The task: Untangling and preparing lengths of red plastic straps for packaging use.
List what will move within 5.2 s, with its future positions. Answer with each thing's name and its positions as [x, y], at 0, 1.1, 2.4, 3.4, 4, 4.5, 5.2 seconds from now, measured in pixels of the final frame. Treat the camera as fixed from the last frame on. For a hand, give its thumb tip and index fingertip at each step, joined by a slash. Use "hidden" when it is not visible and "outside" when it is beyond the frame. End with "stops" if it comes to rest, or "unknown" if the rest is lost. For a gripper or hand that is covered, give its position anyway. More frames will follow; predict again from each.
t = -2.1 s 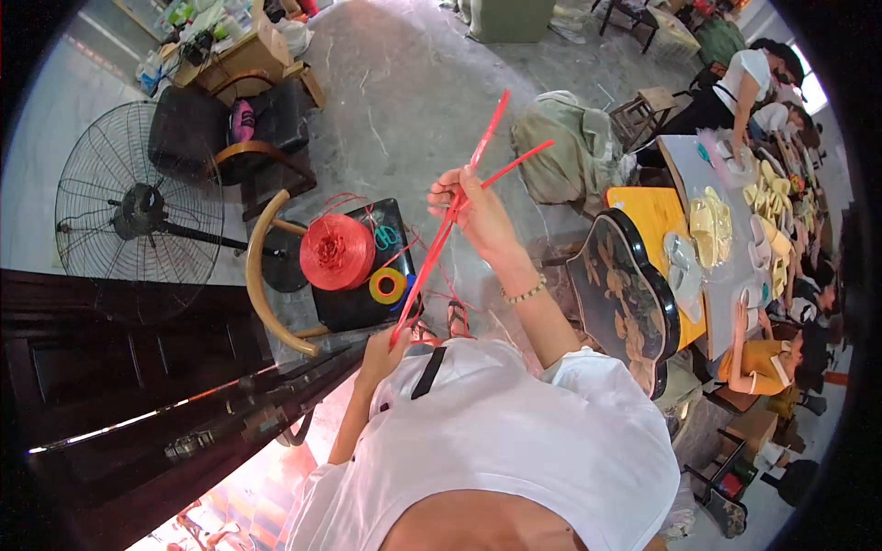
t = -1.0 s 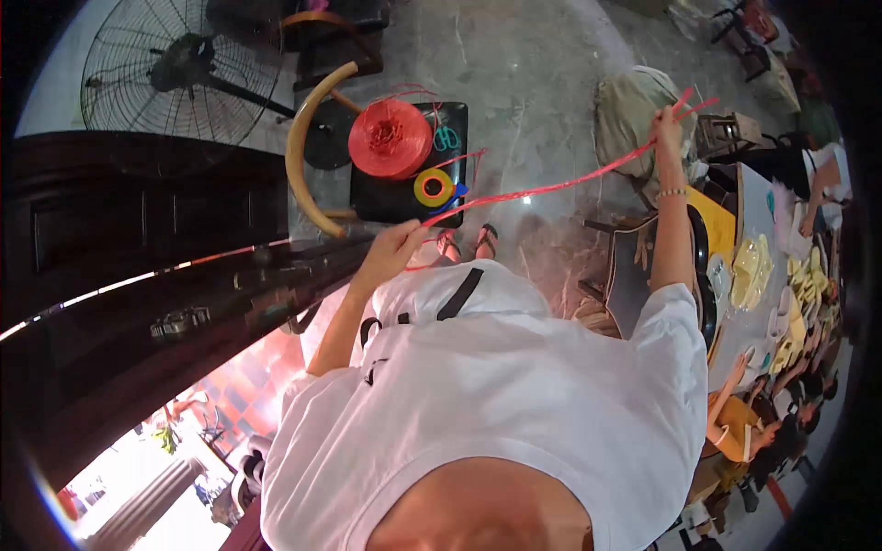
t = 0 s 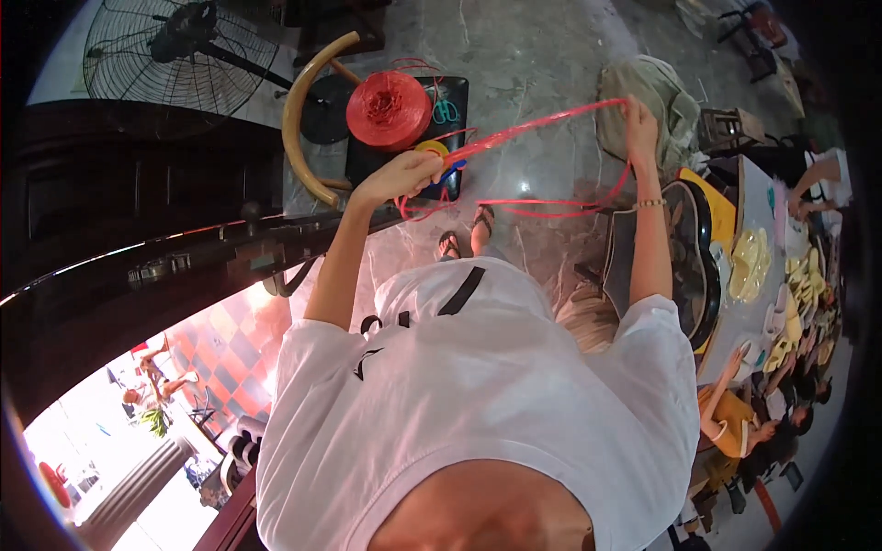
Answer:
bunch of red plastic straps: [531, 125] [470, 177] [459, 148] [388, 176] [372, 269] [409, 238] [410, 214]
left hand: [443, 160]/[432, 181] [424, 128]/[440, 134] [447, 190]/[453, 210] [408, 186]/[416, 183] [210, 370]/[223, 373] [406, 253]/[388, 227] [369, 292]/[369, 285]
right hand: [629, 99]/[620, 105] [497, 200]/[502, 201] [524, 130]/[516, 141] [467, 56]/[428, 78] [497, 152]/[526, 167] [409, 209]/[434, 207] [448, 130]/[472, 132]

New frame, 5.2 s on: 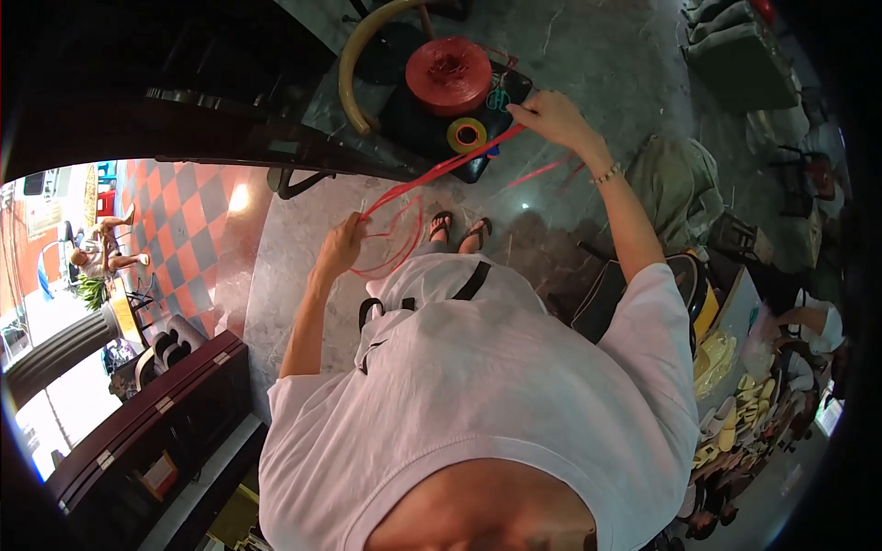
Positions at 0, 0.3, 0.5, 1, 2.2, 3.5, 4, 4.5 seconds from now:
bunch of red plastic straps: [438, 171] [434, 161] [436, 159] [468, 107] [429, 94] outside [487, 101] [458, 203]
left hand: [362, 231]/[365, 225] [440, 173]/[442, 152] [417, 180]/[424, 182] [427, 143]/[430, 153] [456, 21]/[462, 34] [380, 45]/[394, 61] [396, 183]/[395, 193] [495, 135]/[491, 128]
right hand: [512, 111]/[530, 124] [423, 136]/[455, 142] [441, 135]/[475, 142] [506, 67]/[530, 79] [450, 2]/[481, 21] outside [563, 27]/[587, 43] [472, 96]/[494, 106]

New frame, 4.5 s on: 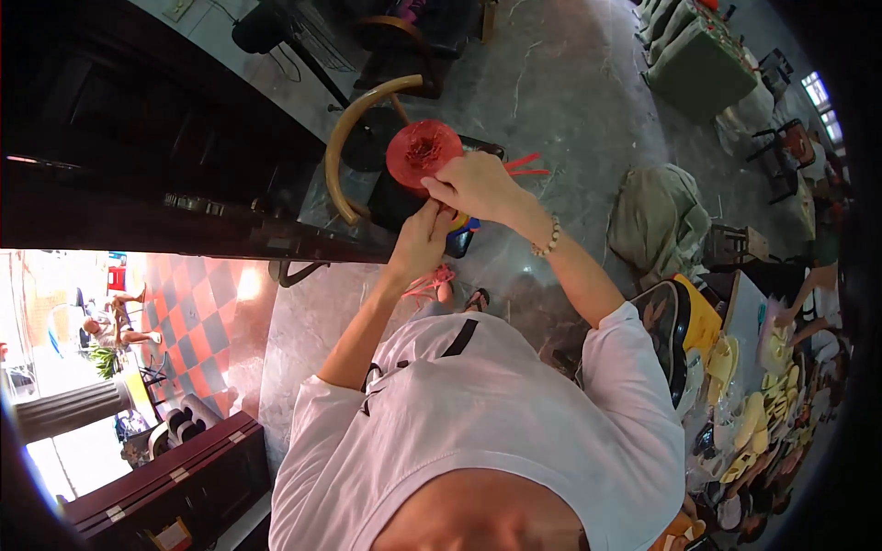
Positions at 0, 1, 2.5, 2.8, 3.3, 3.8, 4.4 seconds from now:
bunch of red plastic straps: [430, 280] [459, 189] [403, 210] [403, 233] [415, 233] [428, 251] [453, 203]
teal-handled scissors: [469, 167] [469, 167] [469, 167] [469, 167] [473, 181] [446, 201] [410, 211]
left hand: [455, 215]/[453, 208] [444, 209]/[447, 211] [399, 208]/[407, 219] [392, 228]/[399, 234] [411, 239]/[416, 250] [430, 243]/[435, 253] [449, 228]/[462, 242]
right hand: [428, 184]/[451, 188] [463, 164]/[490, 170] [507, 217]/[506, 224] [502, 206]/[498, 210] [505, 202]/[500, 204] [475, 205]/[479, 202] [469, 184]/[468, 191]

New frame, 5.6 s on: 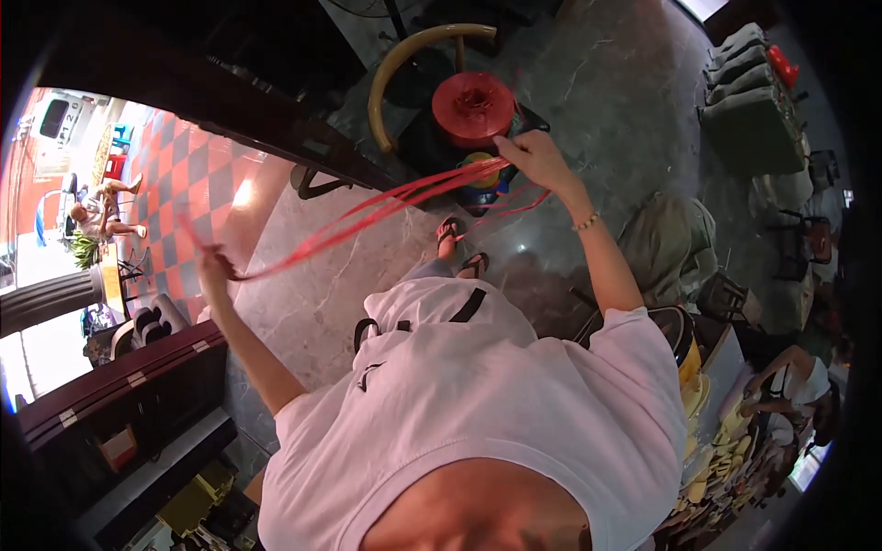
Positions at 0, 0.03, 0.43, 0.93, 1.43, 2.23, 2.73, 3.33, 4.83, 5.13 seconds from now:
bunch of red plastic straps: [372, 211] [379, 226] [418, 205] [401, 185] [417, 171] [436, 169] [448, 189] [470, 136] [393, 153] [362, 203]
left hand: [216, 247]/[218, 251] [235, 250]/[231, 254] [416, 214]/[418, 211] [326, 251]/[321, 230] [366, 207]/[372, 206] [387, 207]/[392, 212] [450, 167]/[454, 156] [476, 136]/[480, 148] [242, 126]/[270, 138] [176, 262]/[192, 267]
right hand: [500, 144]/[518, 164] [492, 147]/[509, 164] [410, 172]/[436, 182] [495, 129]/[510, 141] [465, 133]/[482, 144] [483, 126]/[498, 138] [447, 132]/[468, 143] [475, 99]/[491, 114] [472, 137]/[504, 167] [495, 142]/[525, 161]

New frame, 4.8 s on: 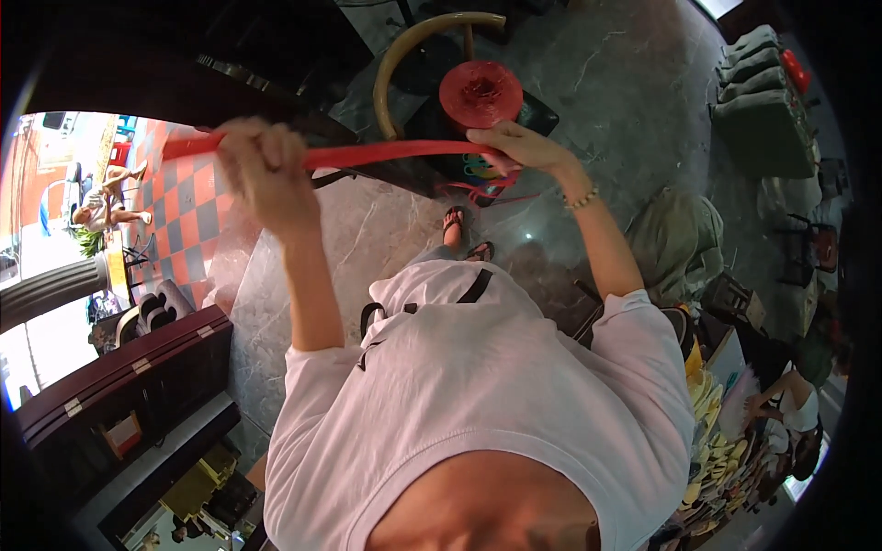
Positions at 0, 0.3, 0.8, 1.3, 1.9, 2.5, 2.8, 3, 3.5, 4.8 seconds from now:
bunch of red plastic straps: [393, 150] [362, 200] [347, 262] [296, 274] [295, 332] [284, 343] [289, 332] [278, 338] [291, 318] [245, 260]
left hand: [233, 130]/[263, 140] [176, 262]/[193, 267] [280, 261]/[269, 260] [266, 284]/[270, 269] [235, 420]/[236, 423] [233, 464]/[237, 469] [233, 455]/[234, 460] [221, 471]/[221, 475] [200, 477]/[199, 478] [183, 336]/[181, 326]
right hand: [477, 131]/[510, 163] [500, 135]/[531, 155] [362, 199]/[395, 196] [283, 255]/[314, 240] [361, 194]/[397, 185] [387, 123]/[424, 120] [368, 126]/[404, 117] [391, 99]/[426, 97] [381, 131]/[411, 130] [334, 172]/[375, 173]

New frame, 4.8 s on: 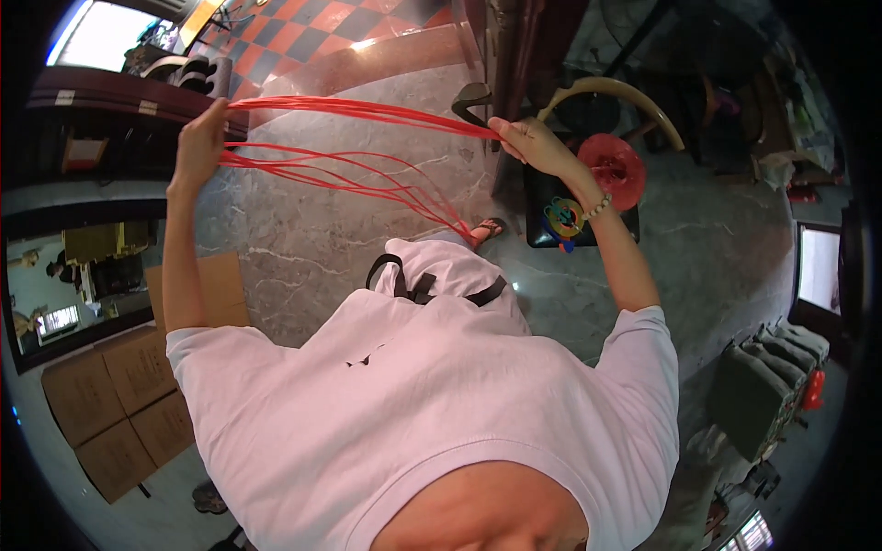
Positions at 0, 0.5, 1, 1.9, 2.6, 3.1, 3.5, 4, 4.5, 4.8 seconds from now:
bunch of red plastic straps: [351, 109] [256, 115] [323, 123] [585, 182] [634, 192] [663, 212] [670, 179] [507, 165] [436, 220] [520, 216]
left hand: [223, 116]/[229, 106] [100, 155]/[101, 147] [165, 161]/[168, 163] [559, 180]/[570, 178] [624, 202]/[621, 207] [657, 224]/[670, 218] [677, 189]/[680, 194] outside/[259, 18] [321, 122]/[307, 113] [521, 195]/[539, 173]
right hand: [494, 122]/[518, 155] [439, 118]/[470, 146] [505, 145]/[523, 166] [609, 197]/[612, 213] [665, 211]/[662, 217] [691, 216]/[677, 203] [691, 208]/[665, 168] [621, 233]/[615, 269] [602, 209]/[603, 233] [540, 173]/[551, 199]

